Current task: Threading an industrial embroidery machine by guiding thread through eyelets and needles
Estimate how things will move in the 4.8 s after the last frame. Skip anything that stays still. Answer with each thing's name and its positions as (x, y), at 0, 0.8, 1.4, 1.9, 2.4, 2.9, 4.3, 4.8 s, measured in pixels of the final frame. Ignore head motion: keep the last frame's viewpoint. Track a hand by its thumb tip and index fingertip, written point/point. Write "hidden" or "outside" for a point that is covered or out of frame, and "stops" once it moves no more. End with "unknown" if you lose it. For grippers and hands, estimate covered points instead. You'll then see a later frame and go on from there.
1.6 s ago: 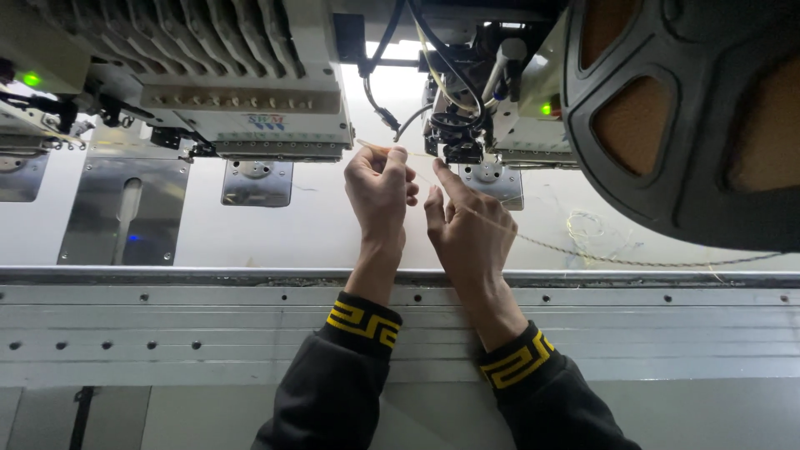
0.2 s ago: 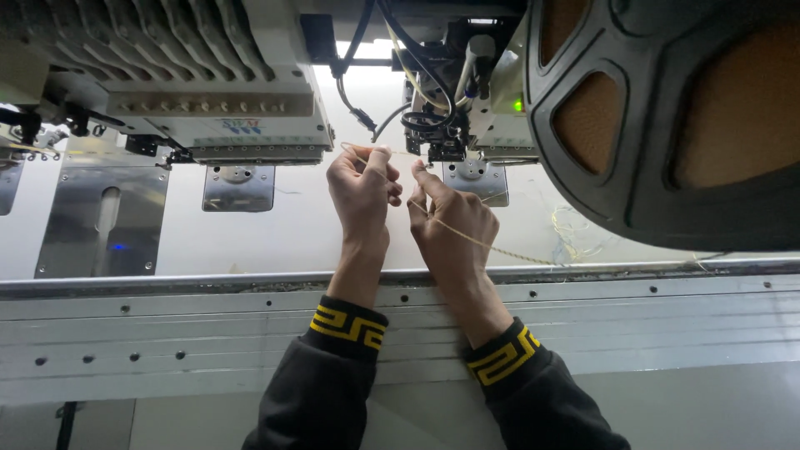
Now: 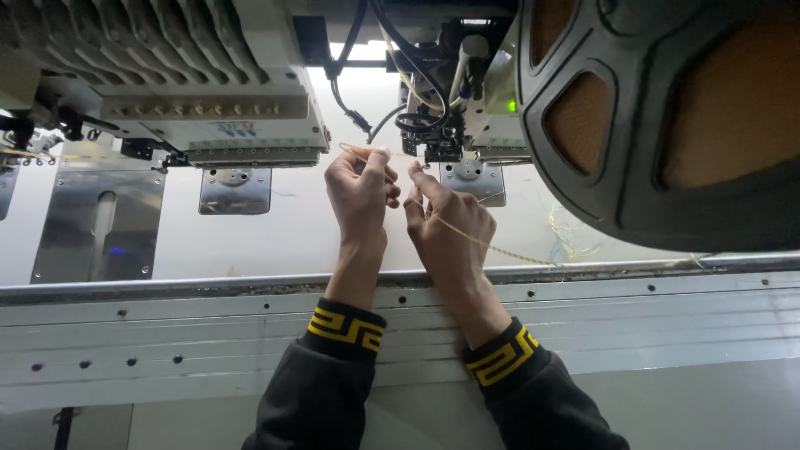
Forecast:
left hand: (385, 151)/(390, 156) (382, 151)/(388, 157) (383, 151)/(389, 158) (385, 146)/(388, 155) (388, 147)/(390, 157) (389, 145)/(391, 158) (409, 148)/(408, 157) (410, 151)/(411, 159)

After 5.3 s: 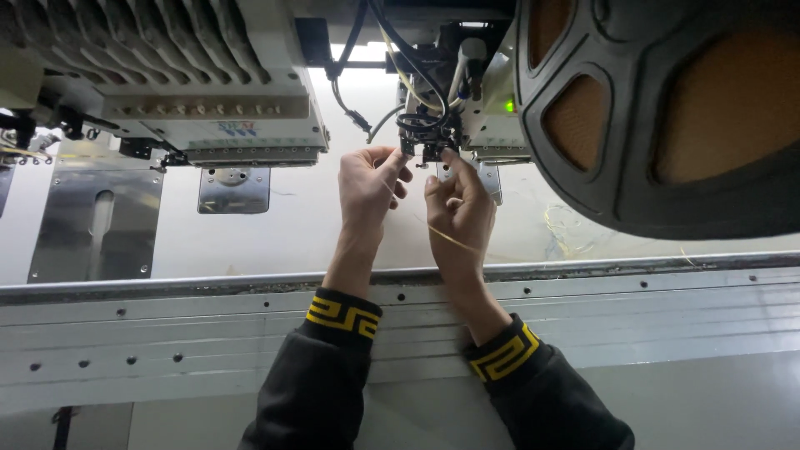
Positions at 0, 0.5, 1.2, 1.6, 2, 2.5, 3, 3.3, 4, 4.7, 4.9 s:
thin gold sequin strand: (440, 233) (453, 229) (455, 251) (451, 253) (451, 240) (442, 240) (439, 236) stops
right hand: (436, 177)/(443, 151) (428, 182)/(434, 154) (427, 180)/(427, 152) (425, 181)/(428, 152) (425, 182)/(427, 149) (422, 188)/(434, 150) (425, 191)/(440, 147) (425, 189)/(423, 166) (424, 194)/(412, 163) (428, 204)/(416, 163) (430, 203)/(416, 163)

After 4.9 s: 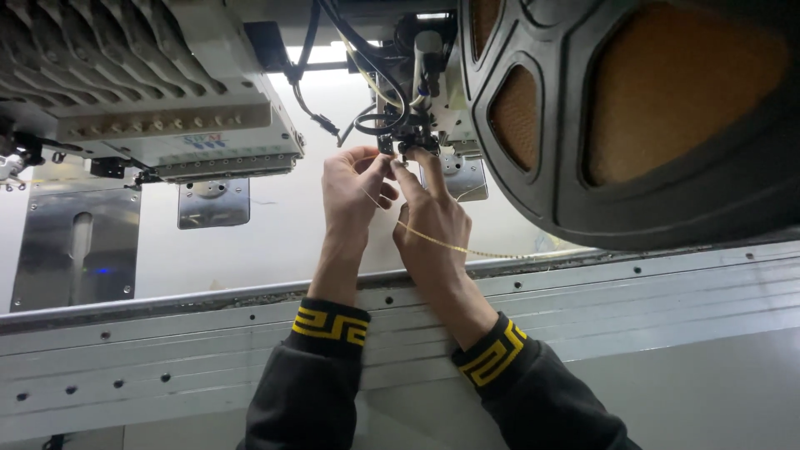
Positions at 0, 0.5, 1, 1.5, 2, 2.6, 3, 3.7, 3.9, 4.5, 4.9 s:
thin gold sequin strand: (420, 235) (419, 236) (417, 236) (418, 219) (480, 218) (456, 215) (424, 207) (442, 203) (422, 203) (392, 202) (381, 247)
left hand: (391, 154)/(396, 156) (392, 152)/(398, 156) (393, 153)/(400, 156) (390, 155)/(401, 156) (392, 159)/(404, 156) (410, 194)/(412, 190) (414, 205)/(415, 197) (414, 204)/(419, 199) (409, 200)/(415, 197) (380, 157)/(381, 156) (382, 154)/(385, 157)
right hand: (409, 203)/(392, 164) (409, 202)/(392, 164) (408, 202)/(392, 166) (401, 209)/(395, 162) (393, 210)/(400, 150) (443, 204)/(443, 160) (440, 201)/(438, 150) (437, 202)/(437, 156) (433, 203)/(428, 176) (391, 210)/(397, 209) (400, 211)/(399, 227)

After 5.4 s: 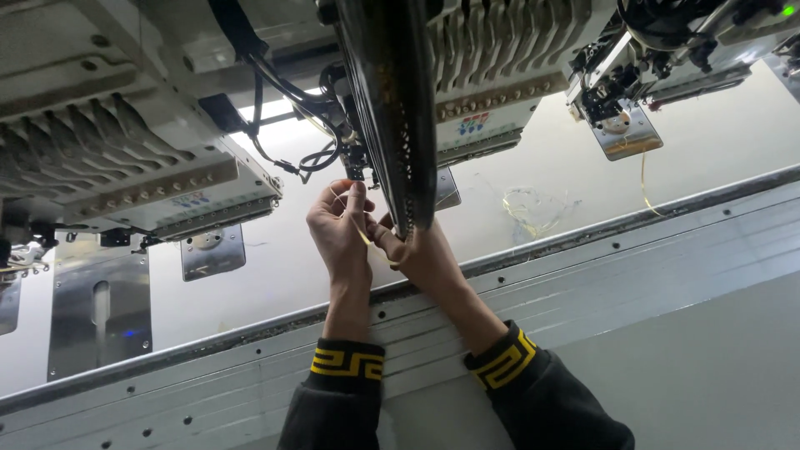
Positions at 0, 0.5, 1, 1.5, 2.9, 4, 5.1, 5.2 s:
thin gold sequin strand: (368, 241) (359, 256) (382, 259) (375, 253) hidden (358, 230) (379, 254) (379, 254)
right hand: (368, 220)/(372, 228) (378, 221)/(379, 238) (359, 219)/(361, 227) (370, 219)/(376, 225) (377, 228)/(382, 215) (356, 227)/(371, 228) (381, 241)/(365, 194) (382, 242)/(366, 194)

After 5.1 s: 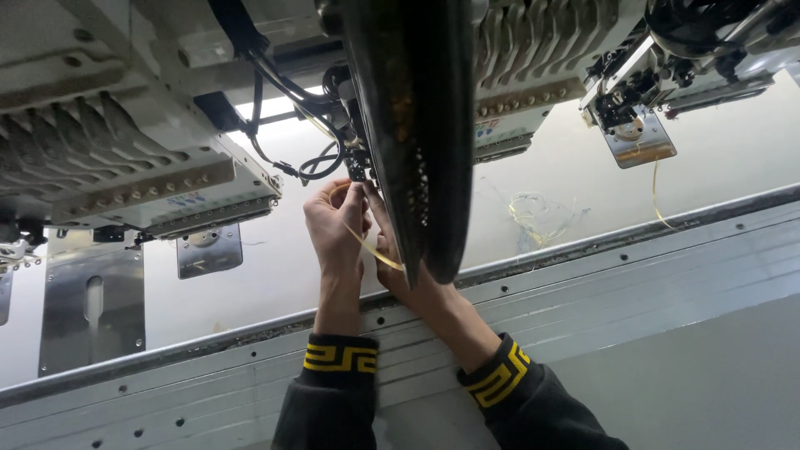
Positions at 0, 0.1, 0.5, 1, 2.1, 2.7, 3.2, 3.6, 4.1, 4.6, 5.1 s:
thin gold sequin strand: (378, 255) (378, 255) (376, 252) hidden hidden hidden (387, 263) (392, 259) (391, 260) (393, 243) (395, 227)
right hand: (381, 242)/(365, 193) (381, 243)/(366, 193) (410, 235)/(405, 197) (382, 246)/(380, 196) (375, 255)/(386, 172) (352, 227)/(373, 192) (334, 182)/(335, 184) (369, 231)/(354, 181) (361, 231)/(351, 180) (361, 239)/(358, 177) (366, 246)/(359, 184)

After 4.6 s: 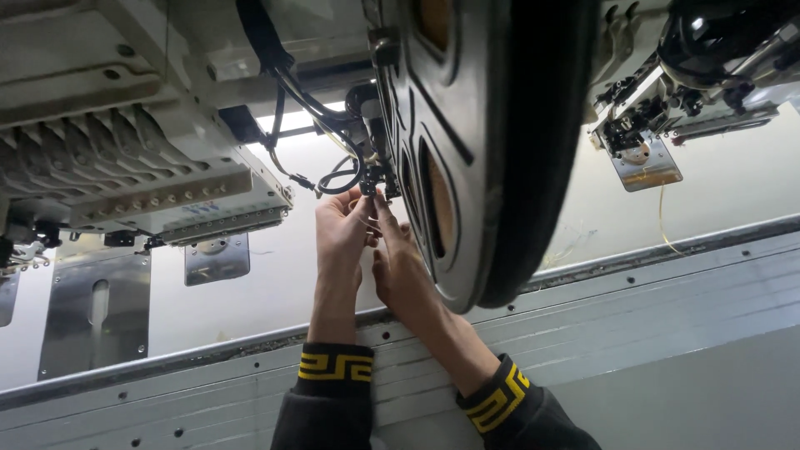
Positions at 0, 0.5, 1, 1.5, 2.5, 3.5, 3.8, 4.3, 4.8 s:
thin gold sequin strand: (402, 257) (405, 241) (360, 211) (411, 243) (426, 239) (436, 246) stops
left hand: (376, 188)/(382, 196) (372, 199)/(373, 197) (394, 225)/(401, 235) (401, 223)/(405, 245) (400, 224)/(408, 233) stops
right hand: (371, 252)/(372, 191) (376, 258)/(372, 197) (404, 243)/(401, 230) (421, 240)/(433, 204) (442, 221)/(456, 217) (436, 216)/(437, 222) (438, 217)/(439, 223) (440, 218)/(439, 214) (436, 222)/(435, 227)

